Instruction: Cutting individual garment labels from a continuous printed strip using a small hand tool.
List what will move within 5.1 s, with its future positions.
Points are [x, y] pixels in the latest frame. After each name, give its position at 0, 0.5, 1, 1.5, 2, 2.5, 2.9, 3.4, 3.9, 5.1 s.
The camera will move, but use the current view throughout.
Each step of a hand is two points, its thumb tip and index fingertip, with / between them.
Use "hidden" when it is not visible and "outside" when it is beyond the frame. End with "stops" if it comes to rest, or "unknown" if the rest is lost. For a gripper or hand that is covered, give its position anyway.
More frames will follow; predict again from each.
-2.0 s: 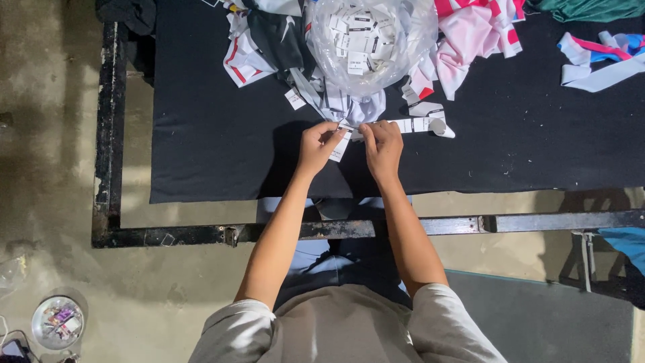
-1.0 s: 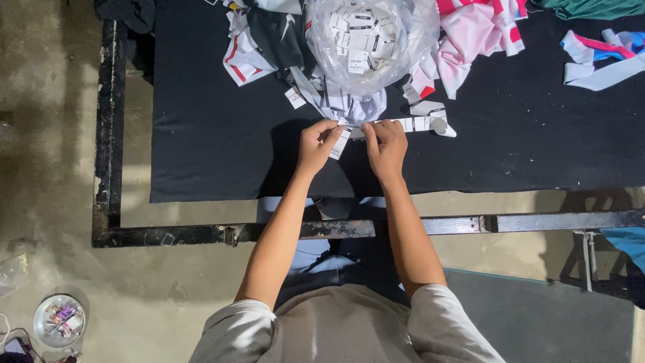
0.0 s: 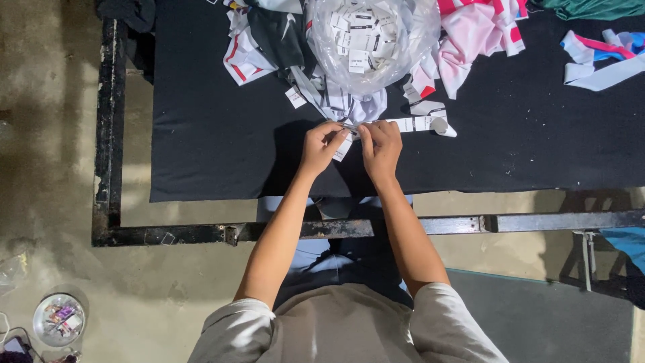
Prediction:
white printed label strip: [388, 124] [389, 123] [390, 125] [389, 125] [388, 126] [386, 127] [394, 125] [402, 124] [380, 125] [390, 127]
red and green thread snips: [353, 128] [354, 128] [372, 128] [380, 125] [377, 134] [367, 147] [381, 128] [392, 126] [407, 98] [414, 147]
left hand: [351, 131]/[348, 130] [351, 132]/[348, 131] [346, 129]/[345, 128] [355, 133]/[351, 130] [343, 129]/[345, 121] [326, 120]/[322, 114] [358, 136]/[356, 123] [357, 139]/[353, 130] [348, 130]/[347, 127] [340, 125]/[343, 118]
right hand: [359, 125]/[358, 129] [362, 124]/[360, 129] [355, 128]/[358, 129] [364, 123]/[367, 134] [354, 139]/[360, 140] [343, 150]/[347, 148] [360, 129]/[365, 133] [373, 120]/[378, 126] [393, 90]/[395, 93] [412, 154]/[423, 139]

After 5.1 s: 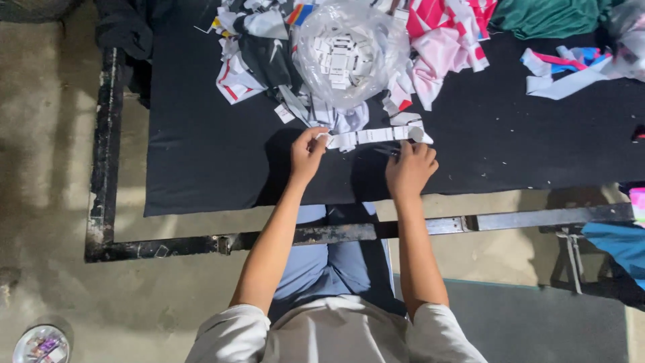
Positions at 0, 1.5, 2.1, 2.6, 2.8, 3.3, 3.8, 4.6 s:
white printed label strip: [371, 136] [351, 119] [360, 135] [359, 137] [345, 130] [338, 131] [314, 129] [325, 150]
red and green thread snips: [394, 153] [410, 157] stops
left hand: [325, 136]/[328, 130] [308, 141]/[309, 135] [333, 143]/[333, 120] [331, 148]/[334, 114] [326, 147]/[339, 119] [277, 126]/[267, 110] [328, 138]/[319, 127] [321, 137]/[321, 137]
right hand: [394, 161]/[402, 147] [345, 131]/[353, 103] [330, 162]/[346, 121] [326, 165]/[342, 120] [333, 157]/[355, 115] [385, 138]/[410, 121] [307, 184]/[317, 182] [337, 150]/[341, 128]

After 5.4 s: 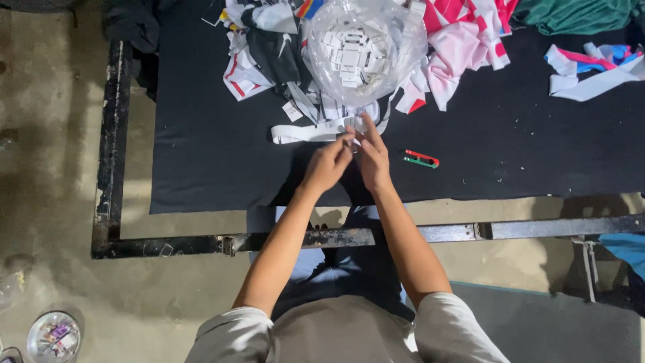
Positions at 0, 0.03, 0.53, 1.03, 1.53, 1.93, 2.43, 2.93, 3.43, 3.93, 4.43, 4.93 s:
white printed label strip: [329, 130] [329, 129] [328, 132] [330, 133] [334, 124] [327, 129] [336, 125] [338, 123] [354, 125] [352, 128] [345, 124] [338, 124]
left hand: [355, 151]/[355, 137] [358, 154]/[359, 137] [368, 158]/[367, 128] [364, 159]/[355, 117] [305, 131]/[288, 105] [326, 147]/[320, 107] [310, 140]/[319, 109] [310, 129]/[294, 106] [359, 152]/[349, 119] [353, 153]/[343, 117] [336, 142]/[313, 108] [299, 129]/[271, 107]
right hand: [362, 142]/[365, 116] [362, 143]/[365, 117] [359, 145]/[366, 120] [370, 142]/[369, 120] [391, 131]/[409, 111] [329, 163]/[334, 127] [349, 149]/[355, 118] [381, 136]/[386, 114] [354, 149]/[366, 114] [371, 146]/[363, 118] [378, 143]/[367, 120] [409, 135]/[413, 116]

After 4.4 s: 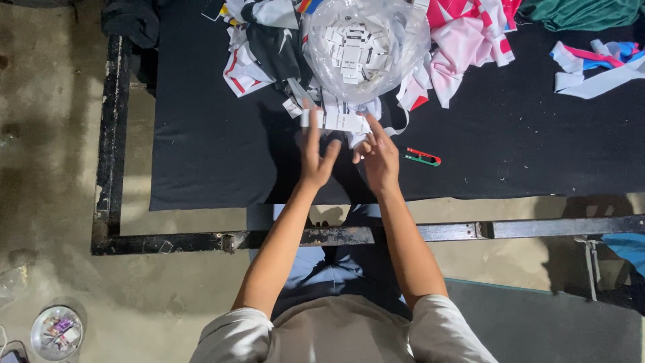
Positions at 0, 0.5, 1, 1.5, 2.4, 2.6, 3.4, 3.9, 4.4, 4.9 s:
white printed label strip: [346, 121] [338, 121] [358, 129] [352, 173] [358, 173] [358, 173] [357, 174] [380, 161] [334, 140] [351, 130]
left hand: [336, 140]/[312, 105] [298, 126]/[270, 104] [274, 131]/[250, 110] [312, 133]/[315, 123] [317, 134]/[322, 127] [316, 133]/[323, 127] [316, 133]/[323, 125] [324, 131]/[328, 119] [302, 126]/[300, 110] [298, 123]/[304, 127]
right hand: [378, 141]/[368, 117] [410, 132]/[414, 113] [440, 134]/[477, 127] [394, 132]/[433, 120] [385, 182]/[385, 176] [412, 190]/[410, 186] [384, 256]/[384, 250] [325, 143]/[343, 109] [342, 154]/[342, 126] [400, 127]/[405, 115]

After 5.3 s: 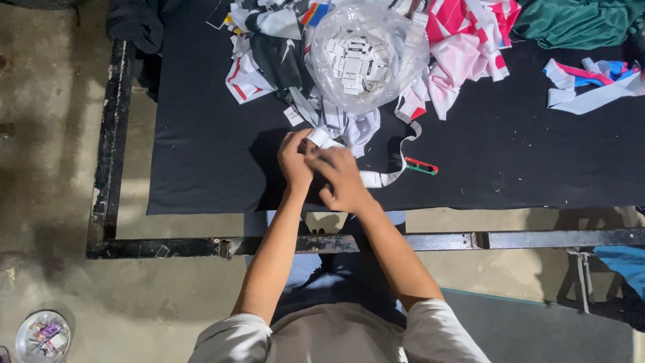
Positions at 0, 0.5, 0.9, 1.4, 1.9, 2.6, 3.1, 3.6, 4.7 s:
white printed label strip: [367, 177] [366, 184] [364, 156] [348, 133] [346, 139] [345, 148] [350, 147] [334, 131] [363, 145]
left hand: [312, 141]/[312, 132] [312, 138]/[315, 138] [320, 141]/[321, 148] [290, 133]/[290, 131] [263, 143]/[259, 138] [258, 143]/[248, 132] [343, 146]/[341, 132] [321, 136]/[320, 126] [331, 143]/[333, 134]
right hand: [321, 189]/[306, 162] [305, 180]/[326, 132] [315, 169]/[338, 129] [384, 139]/[418, 116] [401, 137]/[430, 119] [429, 138]/[458, 132] [336, 179]/[337, 172] [324, 170]/[325, 168] [420, 138]/[427, 131]

